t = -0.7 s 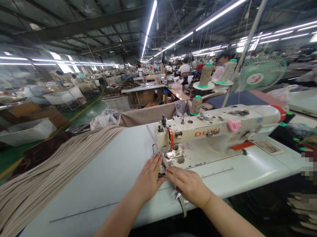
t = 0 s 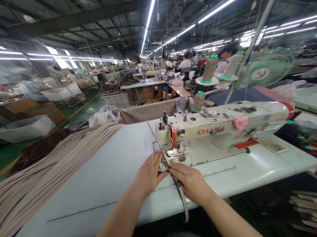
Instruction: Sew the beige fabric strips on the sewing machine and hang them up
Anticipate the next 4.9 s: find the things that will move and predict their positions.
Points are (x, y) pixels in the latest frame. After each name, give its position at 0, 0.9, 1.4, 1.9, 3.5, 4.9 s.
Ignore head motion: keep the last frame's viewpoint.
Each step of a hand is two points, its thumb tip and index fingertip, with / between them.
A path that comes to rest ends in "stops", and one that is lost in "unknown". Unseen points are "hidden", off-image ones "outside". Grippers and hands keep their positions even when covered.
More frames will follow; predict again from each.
beige fabric strip: (168, 161) (170, 169) (170, 167) (170, 165) stops
left hand: (167, 173)/(163, 154) (164, 168)/(166, 156) (164, 168)/(166, 156) (165, 169)/(166, 156) (155, 168)/(168, 164) unknown
right hand: (182, 178)/(167, 170) (174, 173)/(167, 164) (175, 173)/(167, 164) (177, 173)/(167, 164) (174, 178)/(171, 173) (175, 179)/(170, 172)

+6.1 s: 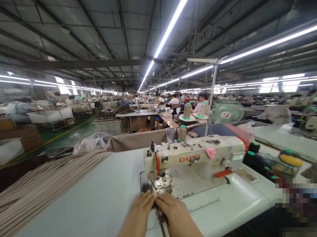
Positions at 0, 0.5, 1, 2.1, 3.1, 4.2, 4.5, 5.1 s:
beige fabric strip: (156, 196) (154, 194) (154, 194) (150, 186) (146, 173) (132, 167) (134, 174) (128, 194)
small thread snips: (162, 218) (161, 217) (161, 215) (163, 212) (165, 209) stops
left hand: (146, 205)/(156, 195) (147, 207)/(156, 195) (146, 208)/(156, 195) (143, 202)/(154, 188) (151, 178)/(154, 174) (148, 196)/(151, 194) (155, 200)/(155, 198) unknown
right hand: (161, 210)/(151, 200) (162, 209)/(153, 201) (161, 209)/(154, 203) (160, 202)/(157, 202) (163, 202)/(159, 203) (164, 205)/(162, 206) (166, 203)/(162, 203) (167, 204)/(163, 204)

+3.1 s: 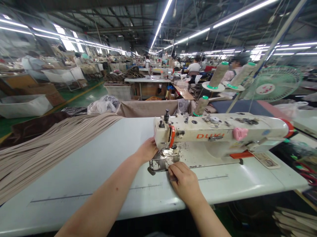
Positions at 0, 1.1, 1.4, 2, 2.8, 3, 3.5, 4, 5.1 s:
beige fabric strip: (156, 142) (142, 134) (144, 141) (138, 157) (128, 184) (121, 198) (122, 205) (120, 211) (118, 213)
small thread snips: (172, 175) (172, 175) (173, 173) (173, 173) (172, 174) (173, 174) (182, 175) (179, 194) (173, 194)
left hand: (160, 146)/(164, 144) (157, 161)/(160, 160) (163, 165)/(163, 163) unknown
right hand: (171, 170)/(168, 170) (172, 171)/(169, 172) (174, 171)/(170, 170) (175, 171)/(171, 171) (176, 173)/(171, 172) (175, 171)/(171, 171) (179, 174)/(175, 170) (178, 198)/(177, 192) (174, 196)/(175, 196)

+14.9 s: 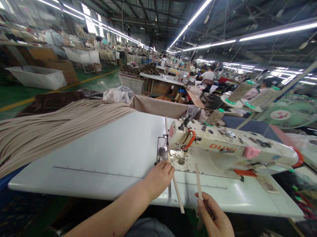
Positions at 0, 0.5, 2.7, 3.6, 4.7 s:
beige fabric strip: (169, 158) (169, 153) (165, 133) (165, 128) (142, 130)
beige fabric strip: (200, 195) (193, 186) (173, 170) (173, 166) (173, 161)
small thread snips: hidden hidden (173, 178) (176, 174) (152, 163)
left hand: (169, 171)/(173, 169) (169, 173)/(173, 169) (167, 143)/(171, 136) (165, 138)/(165, 138) (141, 156)/(139, 155)
right hand: (198, 200)/(195, 194) (193, 185)/(188, 180) (174, 181)/(170, 170) (174, 175)/(173, 167) (152, 157)/(146, 164)

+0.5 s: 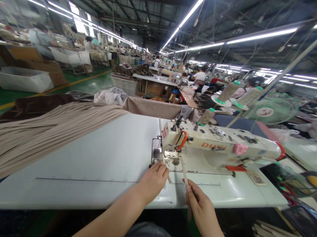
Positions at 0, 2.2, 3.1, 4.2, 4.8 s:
beige fabric strip: (163, 155) (159, 134) (159, 129) (135, 133) (129, 136)
beige fabric strip: (187, 186) (167, 171) (168, 167) (166, 162) (166, 162)
small thread snips: hidden (168, 179) (170, 175) (146, 166) (158, 175)
left hand: (164, 174)/(168, 170) (162, 144)/(165, 137) (159, 139)/(160, 140) (134, 159)/(132, 158) (116, 163)/(116, 162)
right hand: (187, 185)/(183, 180) (169, 182)/(164, 171) (169, 176)/(167, 168) (145, 159)/(139, 167) (156, 175)/(158, 174)

